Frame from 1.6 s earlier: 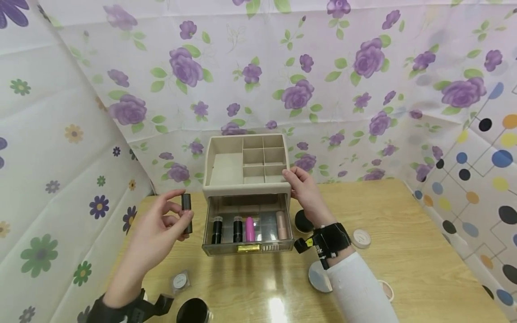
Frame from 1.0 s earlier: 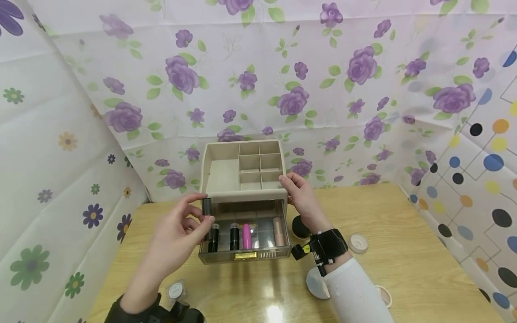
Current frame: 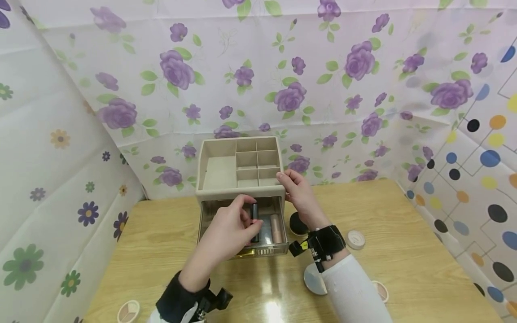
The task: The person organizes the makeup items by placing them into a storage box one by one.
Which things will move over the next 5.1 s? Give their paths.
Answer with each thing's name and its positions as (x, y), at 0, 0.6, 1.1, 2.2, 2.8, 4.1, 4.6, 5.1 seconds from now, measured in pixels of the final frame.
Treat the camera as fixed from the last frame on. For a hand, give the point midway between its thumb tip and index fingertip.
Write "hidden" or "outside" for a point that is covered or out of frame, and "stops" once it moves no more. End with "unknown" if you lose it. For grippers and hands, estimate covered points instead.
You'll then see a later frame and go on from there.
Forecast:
black lipstick tube: (254, 218) (262, 221) (265, 226) stops
left hand: (257, 212) (265, 218) (270, 221) (268, 213) (259, 220) (243, 263) (240, 254) (237, 255)

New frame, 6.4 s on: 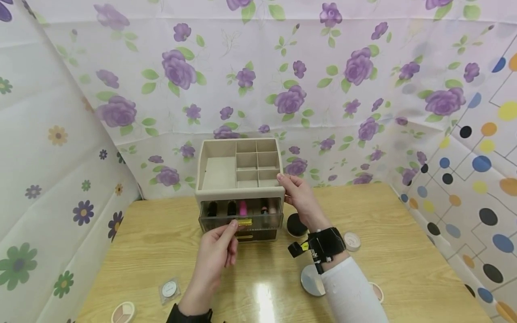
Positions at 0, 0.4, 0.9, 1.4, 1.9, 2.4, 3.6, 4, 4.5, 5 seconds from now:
left hand: (237, 227) (236, 226) (238, 217) (239, 211) (239, 207) (240, 211) (241, 223) stops

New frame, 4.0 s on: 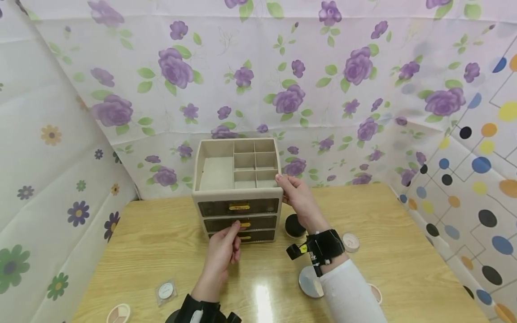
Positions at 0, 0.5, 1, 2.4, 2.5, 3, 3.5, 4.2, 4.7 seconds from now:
clear divided drawer with gold handle: (241, 223) (240, 225) (240, 227) (241, 237) (240, 238) (241, 240) stops
left hand: (241, 224) (241, 224) (241, 227) (236, 251) (238, 251) (241, 251) (240, 254) stops

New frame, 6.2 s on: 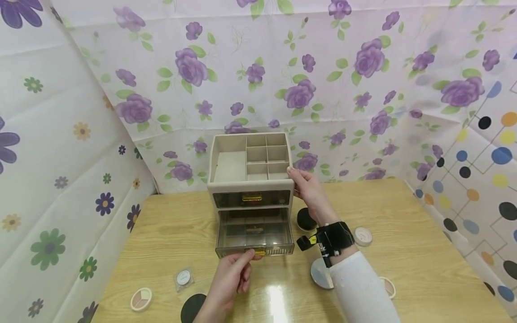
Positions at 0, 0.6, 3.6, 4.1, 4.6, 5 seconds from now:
round cream concealer palette: (141, 299) (141, 299) hidden hidden (146, 290) (167, 266)

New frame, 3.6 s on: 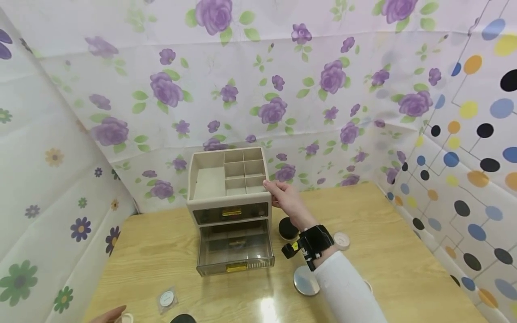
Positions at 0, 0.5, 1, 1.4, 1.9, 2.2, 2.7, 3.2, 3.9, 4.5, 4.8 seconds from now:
round cream concealer palette: hidden hidden (127, 313) (147, 286) (198, 250) (218, 247) (233, 248) (242, 245) (253, 244) (259, 247) (260, 248)

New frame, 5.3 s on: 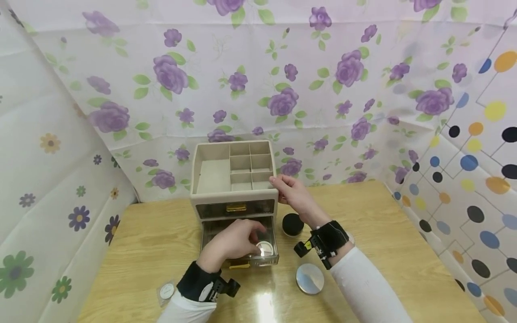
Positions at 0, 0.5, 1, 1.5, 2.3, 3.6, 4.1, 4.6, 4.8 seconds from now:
left hand: (261, 241) (210, 233) (160, 260) (164, 280) (170, 285) stops

